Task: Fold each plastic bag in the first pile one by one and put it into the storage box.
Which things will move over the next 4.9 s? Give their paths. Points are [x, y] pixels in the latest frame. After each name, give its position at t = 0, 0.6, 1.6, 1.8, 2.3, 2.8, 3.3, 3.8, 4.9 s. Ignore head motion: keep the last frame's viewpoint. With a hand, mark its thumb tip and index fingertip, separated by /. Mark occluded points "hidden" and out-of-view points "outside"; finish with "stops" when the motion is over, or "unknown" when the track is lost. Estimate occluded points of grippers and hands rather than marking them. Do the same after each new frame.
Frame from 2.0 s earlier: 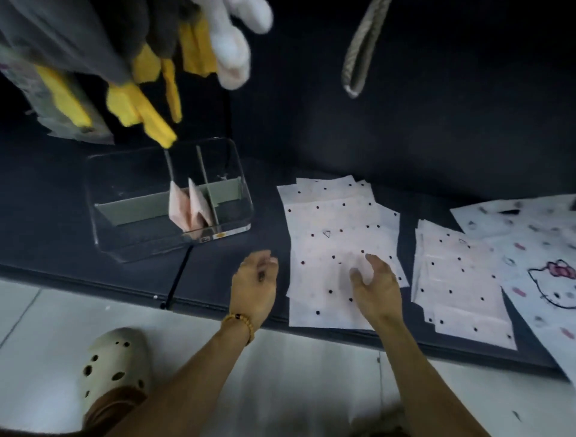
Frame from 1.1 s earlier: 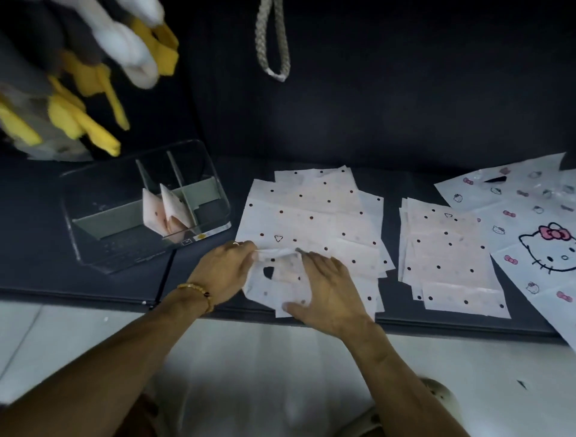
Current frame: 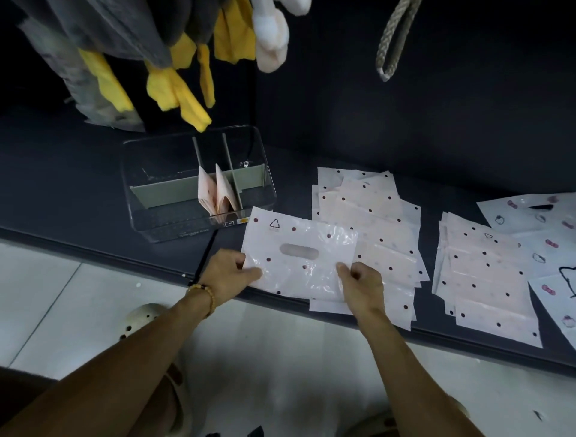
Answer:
pink polka-dot plastic bag: [299, 255] [285, 265] [288, 270] [289, 269] [290, 258] [288, 255] [290, 255] [294, 253] [281, 265]
left hand: [259, 271]/[250, 278] [244, 267]/[234, 243] [269, 285]/[272, 262] [267, 308]/[270, 267] [253, 250]/[254, 255] [253, 236]/[240, 245] [261, 257]/[266, 232] [259, 258]/[265, 232] [271, 286]/[265, 286]
right hand: [341, 264]/[346, 283] [329, 272]/[330, 277] [318, 298]/[320, 267] [319, 298]/[320, 267] [324, 268]/[322, 268] [330, 247]/[337, 262] [328, 245]/[337, 255] [272, 263]/[272, 234] [280, 290]/[280, 288]

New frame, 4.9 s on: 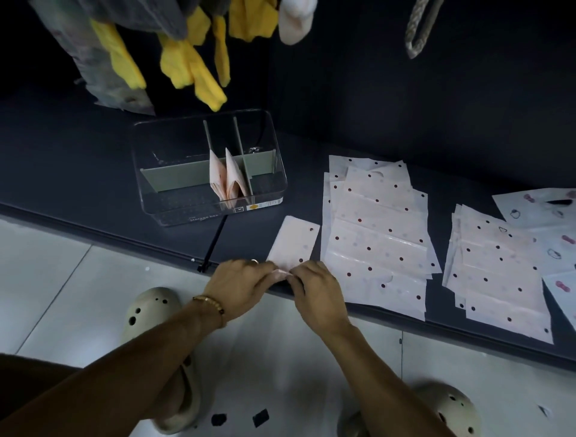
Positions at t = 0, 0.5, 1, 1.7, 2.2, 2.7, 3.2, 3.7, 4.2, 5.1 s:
pink polka-dot plastic bag: [290, 252] [287, 246] [292, 249] [290, 252] [291, 257] [297, 265] [284, 205] [274, 160] [235, 170] [235, 175]
left hand: [280, 272]/[274, 273] [275, 247]/[263, 262] [283, 248]/[294, 231] [307, 277]/[319, 245] [275, 243]/[288, 220] [298, 245]/[300, 239] [268, 194]/[266, 191] [229, 175]/[213, 162] [209, 175]/[205, 165] [342, 253]/[341, 236]
right hand: [289, 277]/[289, 276] [301, 249]/[302, 255] [302, 247]/[309, 246] [307, 275]/[320, 251] [307, 274]/[321, 251] [309, 274]/[319, 248] [296, 202]/[295, 206] [281, 166]/[280, 163] [234, 169]/[234, 172] [408, 277]/[419, 268]

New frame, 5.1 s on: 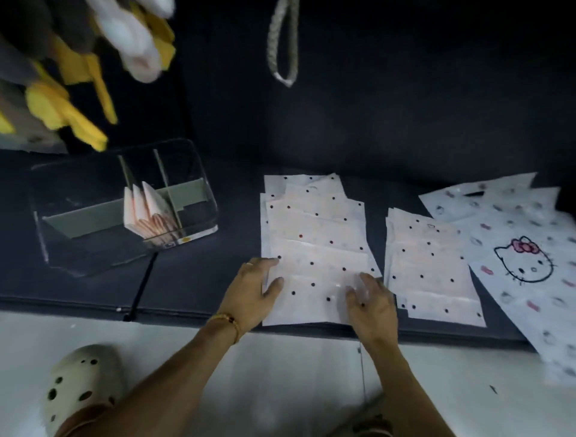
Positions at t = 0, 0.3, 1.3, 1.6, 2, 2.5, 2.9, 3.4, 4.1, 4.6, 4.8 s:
pink polka-dot plastic bag: [315, 257] [313, 257] [242, 284] [253, 281] [252, 278] [251, 278] [252, 278] [251, 279] [243, 279] [236, 288] [235, 287]
left hand: [280, 275]/[278, 257] [297, 283]/[300, 267] [174, 256]/[202, 283] [204, 280]/[191, 293] [204, 277]/[194, 288] [220, 303]/[225, 274] [216, 305]/[219, 279] [220, 305]/[229, 283] [204, 278]/[203, 283] [194, 277]/[180, 290] [189, 280]/[181, 266]
right hand: [349, 287]/[360, 276] [344, 298]/[348, 288] [293, 286]/[298, 301] [297, 280]/[305, 297] [298, 274]/[299, 278] [297, 273]/[300, 276] [219, 307]/[225, 270] [281, 315]/[284, 283] [282, 279]/[284, 286] [283, 266]/[289, 274] [283, 266]/[290, 274]

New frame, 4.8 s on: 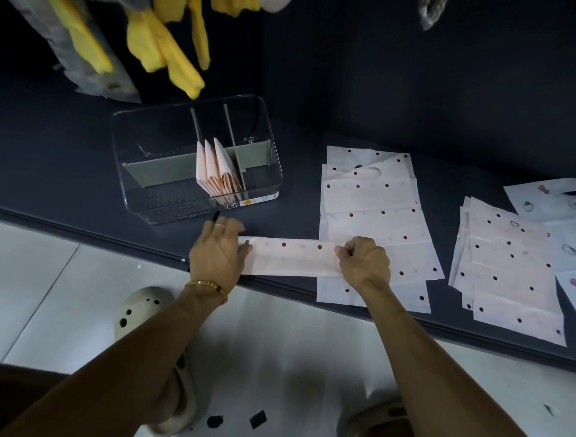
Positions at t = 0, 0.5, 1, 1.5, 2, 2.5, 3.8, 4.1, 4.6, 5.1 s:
pink polka-dot plastic bag: [290, 257] [283, 257] [293, 259] [283, 257] [284, 244] [277, 255] [283, 258] [278, 255] [280, 243] [279, 167]
left hand: [248, 242]/[242, 228] [257, 264]/[260, 236] [257, 266]/[258, 237] [241, 303]/[252, 275] [271, 267]/[270, 266] [265, 259]/[257, 263] [266, 253]/[280, 224] [263, 243]/[277, 216] [275, 225]/[272, 227] [223, 161]/[197, 151]
right hand: [341, 243]/[346, 252] [286, 257]/[288, 235] [330, 264]/[332, 238] [293, 294]/[293, 268] [303, 260]/[301, 272] [298, 246]/[298, 253] [293, 274]/[305, 248] [293, 275]/[304, 247] [291, 253]/[314, 226] [289, 167]/[289, 167]

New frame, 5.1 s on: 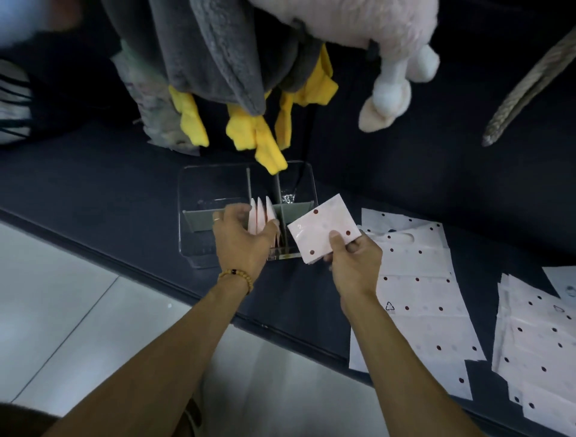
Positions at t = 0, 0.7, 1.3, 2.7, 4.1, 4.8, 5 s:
pink polka-dot plastic bag: [324, 229] [274, 214] [282, 225] stops
pink polka-dot plastic bag: [419, 293] [419, 293] [419, 293] [349, 313] [336, 314] [342, 323] [336, 321]
left hand: [275, 220]/[254, 209] [254, 223]/[252, 214] [314, 277]/[319, 276] [305, 302]/[306, 317] [293, 303]/[290, 273] [317, 299]/[310, 268] [337, 301]/[336, 270]
right hand: [335, 231]/[335, 231] [273, 222]/[271, 221] [400, 286]/[399, 278] [383, 335]/[381, 335] [376, 331]/[382, 337] [384, 331]/[388, 334] [383, 331]/[387, 333]

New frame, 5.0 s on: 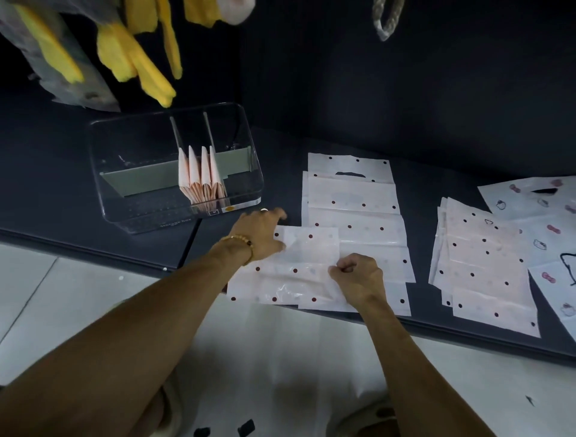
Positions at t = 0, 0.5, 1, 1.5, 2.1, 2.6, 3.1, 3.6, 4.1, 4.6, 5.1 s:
pink polka-dot plastic bag: [286, 264] [284, 262] [285, 266] [286, 265] [286, 258] [288, 252] [282, 249] [284, 249] [287, 250] [269, 256] [260, 259]
left hand: [285, 245]/[283, 216] [276, 238]/[279, 220] [276, 292]/[280, 257] [273, 304]/[276, 258] [256, 281]/[266, 265] [251, 236]/[240, 240] [243, 231]/[226, 230] [257, 255]/[265, 227] [255, 256]/[262, 227] [246, 292]/[230, 270] [258, 275]/[250, 282]
right hand: [331, 266]/[335, 267] [330, 265]/[335, 267] [333, 266]/[336, 267] [295, 287]/[301, 255] [293, 294]/[299, 271] [326, 241]/[330, 242] [322, 232]/[333, 242] [291, 248]/[294, 227] [320, 259]/[321, 233] [278, 293]/[274, 273] [269, 271]/[272, 282]

